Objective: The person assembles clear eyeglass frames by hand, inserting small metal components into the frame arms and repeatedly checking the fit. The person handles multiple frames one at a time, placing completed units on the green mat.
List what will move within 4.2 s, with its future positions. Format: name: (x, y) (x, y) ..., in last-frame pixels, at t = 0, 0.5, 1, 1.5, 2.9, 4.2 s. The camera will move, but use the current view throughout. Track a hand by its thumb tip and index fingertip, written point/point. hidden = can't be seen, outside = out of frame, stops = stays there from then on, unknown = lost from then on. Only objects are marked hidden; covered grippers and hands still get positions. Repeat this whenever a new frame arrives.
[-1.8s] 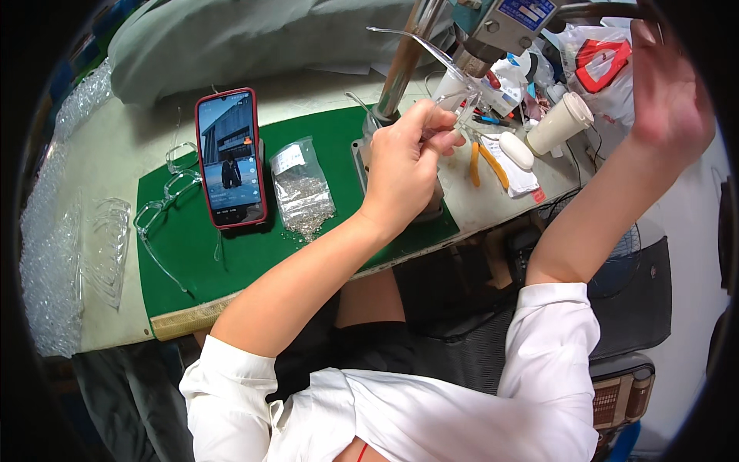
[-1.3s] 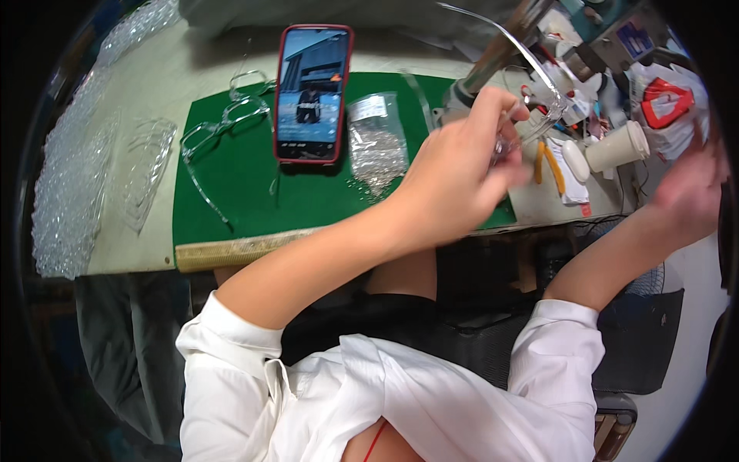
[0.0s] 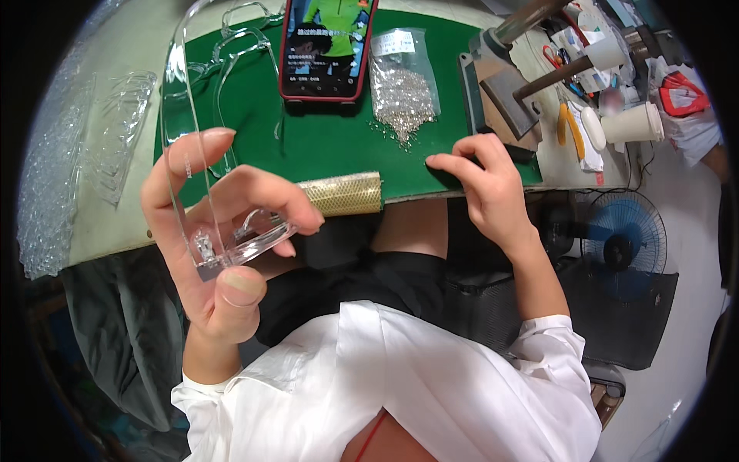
clear eyeglass frame: (229, 225) (287, 224) (291, 222) (310, 240) (478, 216) (484, 211)
left hand: (240, 283)/(208, 112) (325, 277)/(255, 113) (330, 283)/(269, 118) (325, 343)/(271, 124) (501, 273)/(481, 125) (511, 266)/(483, 129)
right hand: (462, 174)/(440, 158) (447, 163)/(442, 152) (435, 153)/(444, 151) (443, 156)/(451, 155) (478, 225)/(507, 191) (502, 228)/(527, 178)

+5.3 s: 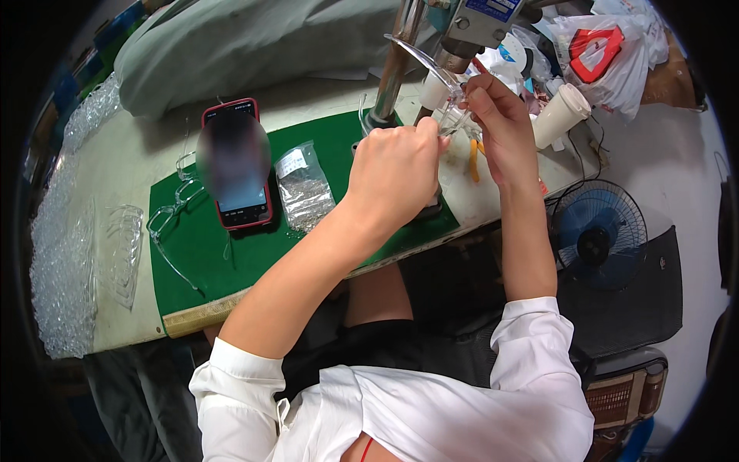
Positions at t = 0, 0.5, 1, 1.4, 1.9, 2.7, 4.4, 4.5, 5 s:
clear eyeglass frame: (450, 98) (454, 94) (375, 148) (131, 333) (129, 274) hidden hidden hidden hidden
clear eyeglass frame: (176, 209) (176, 209) (176, 209) (176, 209) (176, 209) (178, 214) (212, 317) (220, 319) (363, 280)
left hand: (444, 139)/(421, 149) (442, 130)/(423, 142) (388, 183)/(388, 178) (124, 343)/(131, 334) (129, 296)/(153, 284) (146, 208)/(155, 212) (222, 349)/(185, 258) (229, 351)/(192, 258) (357, 323)/(323, 225)

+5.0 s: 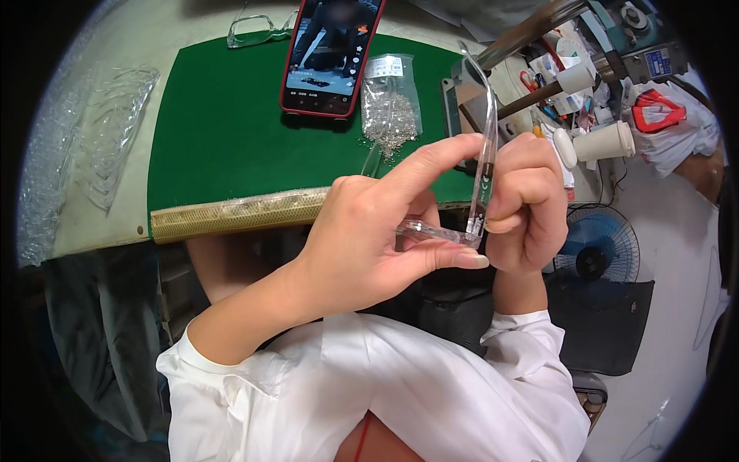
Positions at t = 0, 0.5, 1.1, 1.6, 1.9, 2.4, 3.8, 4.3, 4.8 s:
left hand: (459, 264)/(466, 143) (456, 250)/(466, 141) (451, 251)/(461, 142) (457, 253)/(464, 138) (458, 252)/(466, 141) (467, 259)/(462, 146) stops
right hand: (476, 209)/(490, 200) (469, 228)/(484, 199) (471, 227)/(483, 198) (476, 219)/(490, 192) (476, 220)/(490, 194) (483, 225)/(488, 191) (484, 217)/(490, 190) (479, 216)/(490, 193) (495, 220)/(491, 191)

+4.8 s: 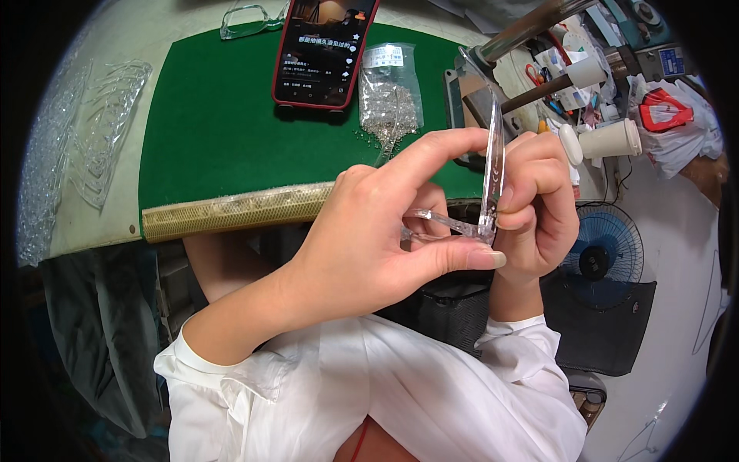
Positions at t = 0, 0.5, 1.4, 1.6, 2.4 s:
left hand: (476, 263)/(470, 142) (472, 262)/(465, 149) (469, 261)/(471, 140) (466, 254)/(470, 132) (460, 255)/(466, 136)
right hand: (502, 224)/(498, 191) (480, 218)/(494, 197) (489, 223)/(500, 188) (486, 229)/(497, 187) (490, 222)/(499, 192)

